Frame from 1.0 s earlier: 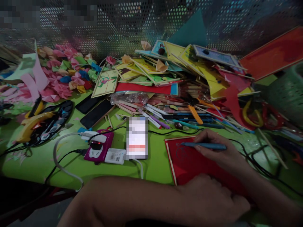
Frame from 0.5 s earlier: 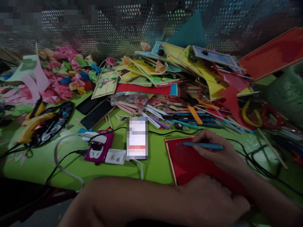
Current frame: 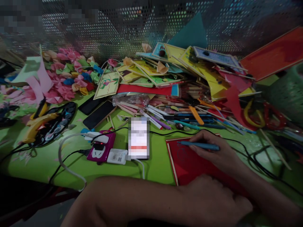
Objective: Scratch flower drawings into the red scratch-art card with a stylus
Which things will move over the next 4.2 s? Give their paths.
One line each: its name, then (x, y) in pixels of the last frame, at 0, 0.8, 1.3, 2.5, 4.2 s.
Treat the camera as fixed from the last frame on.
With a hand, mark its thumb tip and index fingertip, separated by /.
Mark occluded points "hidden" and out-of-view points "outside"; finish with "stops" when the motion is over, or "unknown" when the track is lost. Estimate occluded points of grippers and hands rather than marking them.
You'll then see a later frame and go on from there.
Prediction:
blue stylus pen: (201, 146) (206, 145) (206, 145) (212, 143) outside
red scratch-art card: (203, 166) (203, 166) (202, 166) (203, 165) (215, 180)
left hand: (237, 211)/(233, 207) (238, 212)/(234, 206) (237, 211)/(234, 207) (237, 211)/(233, 205) (181, 129)/(175, 120)
right hand: (191, 145)/(192, 144) (196, 144)/(200, 145) (195, 144)/(198, 144) (202, 140)/(206, 142) outside

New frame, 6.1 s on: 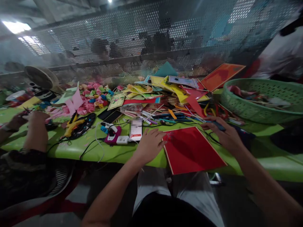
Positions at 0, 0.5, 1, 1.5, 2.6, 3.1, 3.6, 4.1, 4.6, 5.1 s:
blue stylus pen: (215, 124) (196, 131) (181, 133) (182, 133) (179, 136) stops
left hand: (168, 145)/(168, 138) (195, 192)/(206, 178) (191, 177)/(205, 177) (190, 177)/(202, 175) stops
right hand: (208, 124)/(205, 120) (192, 129)/(187, 129) (176, 133)/(174, 132) (177, 134)/(177, 132) (173, 134)/(178, 137) (171, 134)/(176, 137) stops

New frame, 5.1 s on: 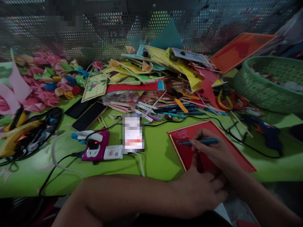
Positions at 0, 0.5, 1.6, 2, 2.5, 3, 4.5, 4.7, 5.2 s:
blue stylus pen: (199, 143) (201, 143) (201, 145) (204, 144) (201, 144) (219, 134) (211, 134) (210, 134) (213, 134)
right hand: (190, 140)/(195, 143) (192, 140)/(197, 143) (191, 141)/(196, 146) (193, 140)/(198, 144) (191, 140)/(197, 145) (207, 133)/(207, 131) (198, 133)/(204, 134) (199, 133)/(204, 135) (203, 132)/(207, 135)

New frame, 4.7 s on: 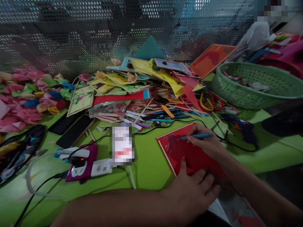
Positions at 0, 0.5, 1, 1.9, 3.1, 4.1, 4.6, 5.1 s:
blue stylus pen: (195, 137) (197, 136) (199, 139) (199, 139) (198, 140) (200, 142) stops
right hand: (186, 137)/(191, 138) (189, 136)/(193, 138) (189, 139)/(195, 140) (189, 139)/(195, 140) (188, 140)/(194, 141) (190, 143)/(194, 143) stops

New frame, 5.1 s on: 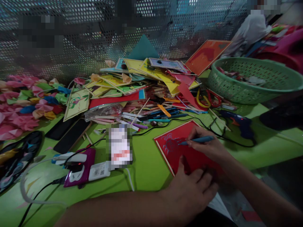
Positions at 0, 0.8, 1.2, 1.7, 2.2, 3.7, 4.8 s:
blue stylus pen: (197, 141) (198, 140) (202, 137) (205, 131) (208, 129) (187, 137) (188, 138)
right hand: (187, 142)/(192, 142) (189, 140)/(197, 141) (192, 136)/(198, 137) (194, 129)/(195, 128) (200, 128)/(200, 125) (178, 137)/(184, 137) (179, 138)/(185, 138)

